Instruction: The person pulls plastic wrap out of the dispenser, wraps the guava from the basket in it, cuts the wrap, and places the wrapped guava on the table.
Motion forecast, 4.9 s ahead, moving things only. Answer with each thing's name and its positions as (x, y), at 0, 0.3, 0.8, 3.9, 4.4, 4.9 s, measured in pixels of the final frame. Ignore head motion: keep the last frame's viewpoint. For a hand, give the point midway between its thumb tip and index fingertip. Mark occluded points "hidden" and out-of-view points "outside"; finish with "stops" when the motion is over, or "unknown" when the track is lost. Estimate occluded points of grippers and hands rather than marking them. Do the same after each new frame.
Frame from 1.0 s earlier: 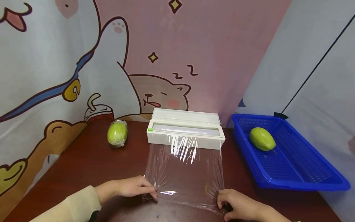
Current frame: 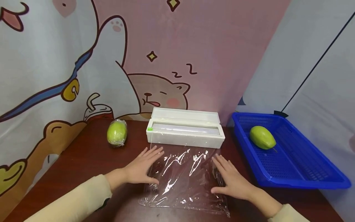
green guava: (262, 138) (262, 138) (262, 138) (265, 124) (250, 114) (223, 122)
right hand: (215, 176) (216, 180) (220, 175) (271, 119) (257, 109) (228, 116)

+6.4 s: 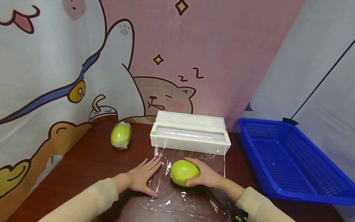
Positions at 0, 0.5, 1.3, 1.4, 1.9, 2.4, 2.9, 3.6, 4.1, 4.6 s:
clear plastic wrap sheet: (189, 187) (189, 187) (188, 184) (188, 184) (188, 181) (187, 176) (187, 170) (189, 165) stops
right hand: (189, 171) (190, 170) (228, 217) outside (232, 220) (234, 208) (236, 192) (231, 167) (224, 161) (223, 165)

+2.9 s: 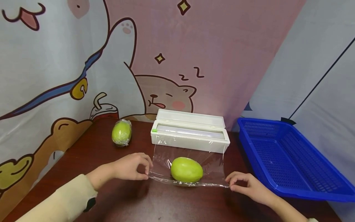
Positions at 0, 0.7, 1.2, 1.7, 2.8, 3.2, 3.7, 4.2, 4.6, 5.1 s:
green guava: (186, 170) (186, 170) (186, 170) (186, 170) (188, 157) (188, 156) (187, 155) (187, 153) (187, 153) (187, 148)
clear plastic wrap sheet: (187, 166) (189, 162) (189, 161) (189, 162) (190, 157) (190, 156) (189, 155) (189, 153) stops
left hand: (150, 178) (156, 161) (159, 153) (179, 173) (186, 162) (187, 160) (186, 157) (187, 153) (186, 151) (185, 148)
right hand: (235, 188) (230, 164) (224, 159) (223, 163) (199, 166) (200, 161) (199, 159) (198, 156) stops

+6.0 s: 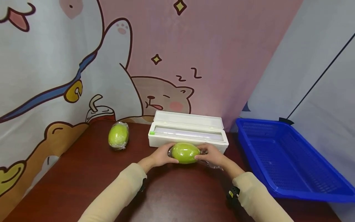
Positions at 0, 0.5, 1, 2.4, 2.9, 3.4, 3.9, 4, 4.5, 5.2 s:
left hand: (183, 153) (183, 153) (183, 150) (184, 149) (183, 150) (169, 139) (158, 134) stops

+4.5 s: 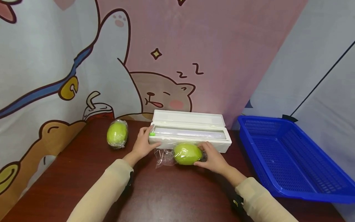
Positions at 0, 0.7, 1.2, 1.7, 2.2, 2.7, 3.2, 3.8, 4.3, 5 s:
small green cutter slider: (153, 134) (153, 134) (153, 134) (153, 134) (153, 134) (153, 134) (151, 134) (152, 134) (156, 134) (160, 134)
right hand: (199, 156) (200, 157) (199, 156) (199, 156) (182, 137) (164, 131) (157, 134) (157, 135) (161, 136) (165, 136)

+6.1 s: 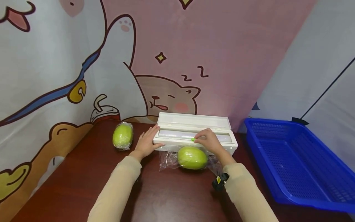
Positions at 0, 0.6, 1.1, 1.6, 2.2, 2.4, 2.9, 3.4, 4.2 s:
small green cutter slider: (193, 139) (200, 140) (209, 140) (215, 141) (216, 141) (217, 141) (220, 142) (229, 142) (233, 143)
right hand: (198, 140) (205, 141) (215, 142) (221, 142) (222, 142) (223, 142) (227, 142) (236, 142) (239, 143)

